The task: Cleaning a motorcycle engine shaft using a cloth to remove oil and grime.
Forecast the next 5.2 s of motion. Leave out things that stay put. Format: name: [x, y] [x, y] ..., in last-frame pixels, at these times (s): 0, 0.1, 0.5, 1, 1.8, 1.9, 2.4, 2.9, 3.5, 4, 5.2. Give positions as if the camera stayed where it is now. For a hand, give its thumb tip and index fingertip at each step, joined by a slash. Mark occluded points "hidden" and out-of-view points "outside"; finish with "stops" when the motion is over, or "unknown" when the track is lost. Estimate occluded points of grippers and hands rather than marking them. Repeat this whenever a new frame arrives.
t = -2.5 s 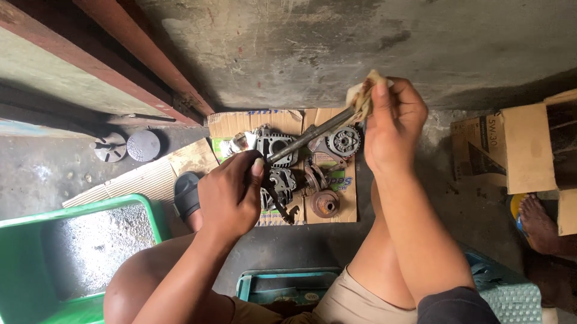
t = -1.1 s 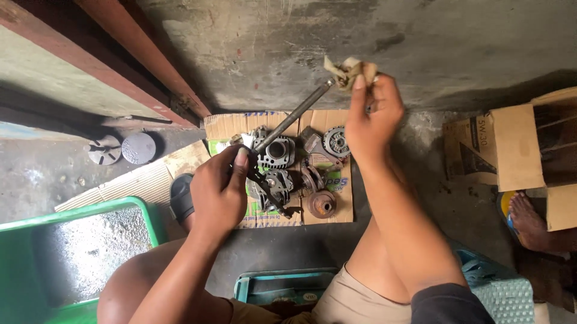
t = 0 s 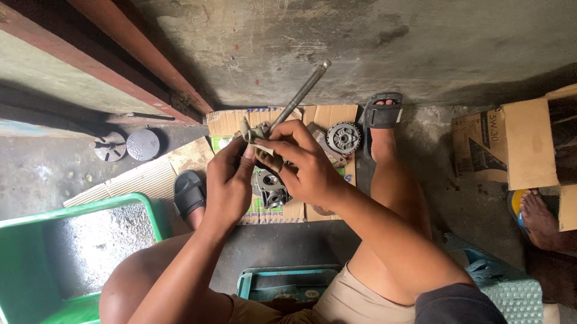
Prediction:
metal gear shift shaft with lever arm: [281, 118] [273, 115] [249, 120] [251, 147] [274, 158] [274, 158] [270, 152] [272, 159] [269, 155] [270, 144] [265, 148]
stained off-white cloth: [259, 144] [259, 144] [292, 125] [260, 148] [256, 151] [257, 151] [262, 156] [276, 161] [282, 152] [261, 171] [269, 154]
left hand: [250, 146]/[261, 137] [246, 142]/[257, 133] [221, 140]/[247, 137] [230, 153]/[250, 151] [235, 155]/[242, 148] [238, 157]/[246, 151] [243, 149]/[252, 149] [249, 154]/[253, 153] [248, 153]/[259, 148] [235, 144]/[260, 150] [233, 149]/[237, 147]
right hand: [267, 156]/[257, 143] [272, 153]/[260, 146] [293, 128]/[288, 133] [261, 168]/[256, 151] [262, 174]/[261, 163] [265, 166]/[264, 163] [264, 177]/[261, 159] [270, 174]/[268, 162] [270, 157]/[267, 155] [259, 174]/[250, 163] [266, 154]/[258, 160]

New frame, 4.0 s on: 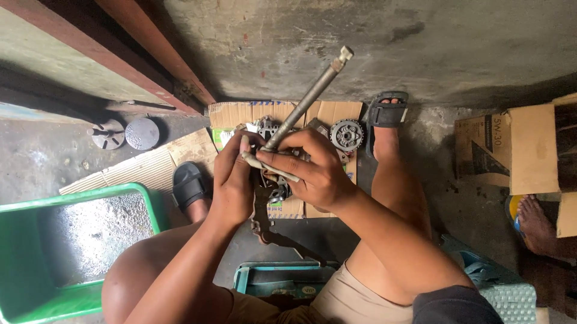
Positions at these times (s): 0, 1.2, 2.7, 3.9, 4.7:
metal gear shift shaft with lever arm: [277, 139] [272, 142] [270, 110] [285, 115] [294, 119]
stained off-white cloth: [268, 167] [278, 150] [280, 144] [275, 146] [276, 139]
left hand: [242, 138]/[266, 145] [239, 143]/[243, 141] [252, 138]/[268, 128] [263, 147]/[265, 128] [269, 151]/[267, 132]
right hand: [265, 169]/[257, 158] [275, 149]/[265, 155] [275, 150]/[271, 145] [275, 150]/[271, 142] [284, 141]/[273, 135]

